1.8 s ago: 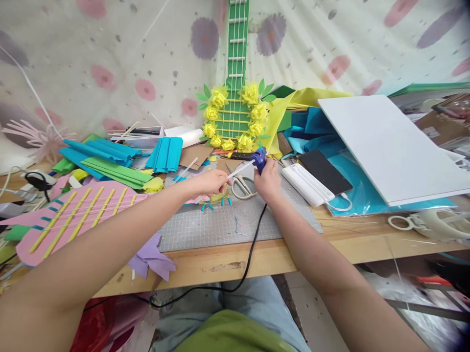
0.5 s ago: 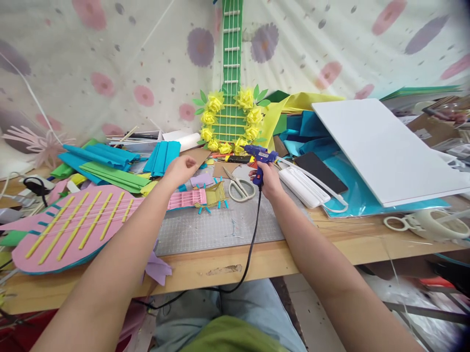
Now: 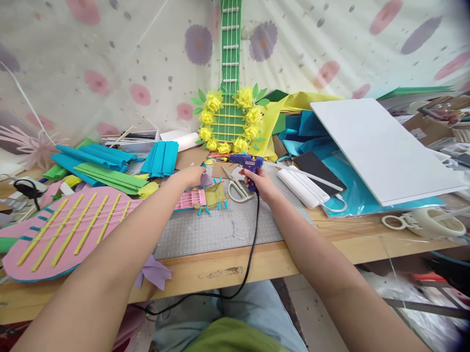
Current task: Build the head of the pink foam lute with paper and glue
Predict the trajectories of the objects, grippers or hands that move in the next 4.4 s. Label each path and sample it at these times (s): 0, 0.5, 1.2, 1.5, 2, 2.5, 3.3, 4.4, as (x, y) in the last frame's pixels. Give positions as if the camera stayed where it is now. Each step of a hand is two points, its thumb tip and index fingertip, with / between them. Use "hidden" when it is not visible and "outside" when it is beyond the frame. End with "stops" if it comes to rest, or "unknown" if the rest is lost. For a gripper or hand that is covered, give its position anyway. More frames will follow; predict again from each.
blue hot glue gun: (249, 163) (250, 160) (245, 167) (243, 169) (247, 167) (237, 172) (232, 175) (227, 180)
long white glue stick: (305, 174) (303, 172) (295, 168) (291, 170) (294, 173) (283, 168) (279, 169) (276, 170)
folded lilac paper piece: (207, 180) (199, 177) (183, 170) (176, 170) (174, 176) (186, 180) (187, 181) (188, 184)
right hand: (228, 169)/(230, 170) (231, 168)/(230, 169) (225, 173)/(224, 180) (222, 175)/(222, 184) (224, 171)/(225, 180) (215, 178)/(217, 187) (211, 182)/(215, 192) (206, 187)/(213, 195)

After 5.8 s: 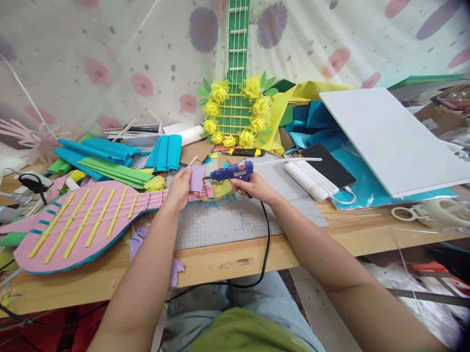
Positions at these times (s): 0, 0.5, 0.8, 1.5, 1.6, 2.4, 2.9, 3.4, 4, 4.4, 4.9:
blue hot glue gun: (236, 173) (237, 172) (237, 172) (237, 172) (237, 172) (237, 172) (262, 158) stops
long white glue stick: (287, 160) (288, 161) (289, 161) (290, 161) (290, 161) (289, 160) (328, 172) (325, 163) stops
folded lilac paper piece: (197, 178) (197, 178) (197, 178) (197, 178) (198, 178) (198, 178) (195, 171) (201, 169) (207, 171) stops
left hand: (177, 169)/(182, 171) (177, 168)/(182, 171) (177, 168)/(183, 171) (178, 168)/(183, 171) (179, 168)/(184, 172) (178, 168)/(183, 171) (178, 168)/(176, 165) (186, 169)/(180, 168) (192, 172)/(187, 169) stops
right hand: (214, 180)/(222, 189) (216, 179)/(223, 188) (216, 179)/(223, 188) (216, 180)/(224, 188) (216, 179)/(224, 187) (216, 180)/(224, 187) (240, 164)/(244, 165) (245, 176)/(258, 173) (198, 161)/(210, 156) (202, 156)/(196, 156) (200, 162)/(197, 155)

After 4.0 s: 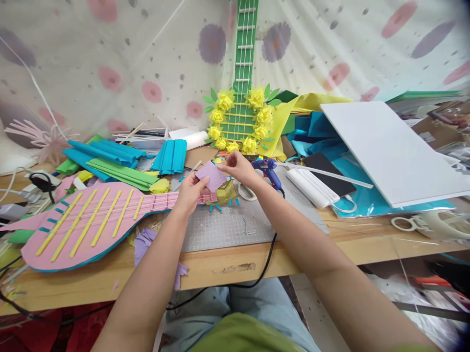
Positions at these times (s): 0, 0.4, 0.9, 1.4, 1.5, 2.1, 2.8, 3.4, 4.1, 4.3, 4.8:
folded lilac paper piece: (211, 176) (210, 177) (211, 176) (208, 172) (207, 171) (201, 175) (211, 174) (207, 177) (202, 180) (202, 182) (204, 184)
white-handled scissors: (245, 190) (245, 190) (245, 190) (245, 190) (245, 190) (245, 190) (245, 190) (245, 190) (243, 172) (239, 176) (229, 179)
right hand: (203, 166)/(214, 161) (207, 161)/(201, 160) (205, 167)/(203, 160) (196, 163)/(205, 165) (201, 158)/(210, 162) (192, 158)/(198, 153) (201, 176)/(206, 163) (222, 173)/(220, 174) (230, 183)/(235, 175) (222, 188)/(229, 173) (217, 190)/(224, 176)

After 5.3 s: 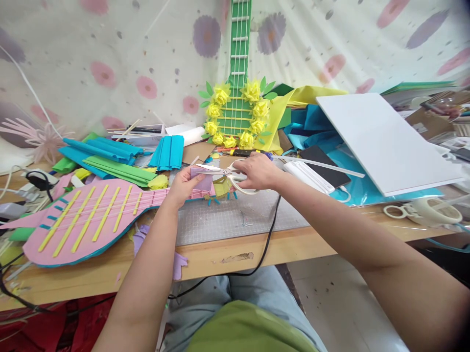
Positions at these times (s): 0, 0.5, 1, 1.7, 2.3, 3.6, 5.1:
folded lilac paper piece: (202, 178) (202, 179) (202, 179) (200, 178) (188, 170) (226, 180) (225, 181)
white-handled scissors: (226, 172) (226, 173) (226, 172) (240, 168) (248, 178) stops
left hand: (191, 175)/(191, 170) (192, 175)/(191, 170) (192, 175)/(191, 171) (187, 169)/(187, 166) (162, 157)/(174, 154) (218, 195)/(213, 164) (203, 196)/(212, 171)
right hand: (215, 186)/(225, 175) (216, 185)/(228, 176) (217, 185)/(228, 175) (223, 172)/(235, 174) (244, 177)/(245, 179) (245, 175)/(251, 168) (245, 172)/(251, 167)

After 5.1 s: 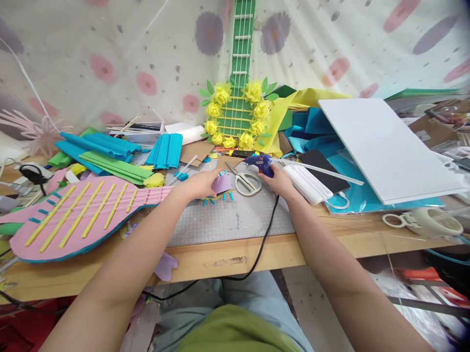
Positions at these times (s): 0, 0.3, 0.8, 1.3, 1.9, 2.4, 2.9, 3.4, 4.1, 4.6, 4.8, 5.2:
blue hot glue gun: (261, 162) (261, 163) (248, 156) (234, 171) (235, 171) (236, 170) (239, 169) (239, 169) (235, 173) (241, 169) (242, 169) (249, 163)
long white glue stick: (318, 169) (318, 170) (300, 150) (281, 160) (282, 159) (286, 158) (290, 158) (292, 158) (286, 157) (293, 157) (297, 155) (298, 166)
folded lilac paper piece: (222, 183) (221, 183) (194, 161) (191, 165) (192, 166) (193, 167) (193, 168) (194, 168) (195, 168) (196, 168) (195, 168) (204, 173)
left hand: (199, 197)/(209, 172) (199, 196)/(209, 170) (182, 169)/(185, 154) (181, 172)/(182, 155) (182, 172)/(182, 156) (182, 173)/(181, 156) (181, 174)/(181, 155) (182, 174)/(182, 156) (183, 175)/(184, 158) (182, 174)/(183, 158) (181, 173)/(183, 159) (191, 186)/(192, 166)
right hand: (243, 174)/(249, 170) (242, 171)/(247, 170) (229, 162)/(229, 172) (214, 177)/(221, 189) (214, 178)/(224, 190) (216, 176)/(226, 188) (219, 173)/(229, 185) (218, 173)/(230, 183) (215, 180)/(227, 189) (219, 174)/(233, 182) (221, 174)/(231, 182) (227, 169)/(226, 179)

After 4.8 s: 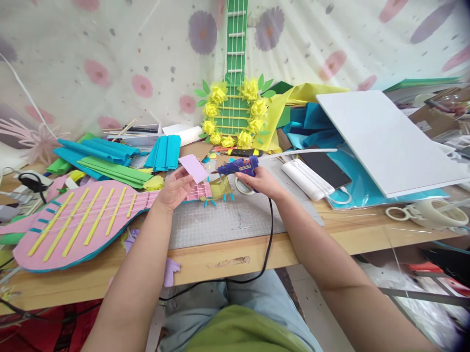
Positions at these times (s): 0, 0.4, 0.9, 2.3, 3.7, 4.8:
blue hot glue gun: (242, 167) (248, 161) (244, 164) (242, 163) (244, 162) (267, 158)
long white glue stick: (297, 152) (298, 163) (294, 161) (295, 160) (295, 161) (329, 168)
folded lilac paper piece: (194, 168) (203, 173) (204, 175) (206, 177) (208, 178) (217, 176)
left hand: (180, 174)/(181, 159) (191, 186)/(191, 166) (192, 188)/(193, 165) (193, 190)/(195, 167) (194, 192)/(196, 168) (202, 192)/(205, 161)
right hand: (220, 173)/(231, 181) (226, 168)/(226, 179) (223, 172)/(226, 183) (222, 169)/(229, 180) (223, 167)/(231, 180) (244, 163)/(249, 165)

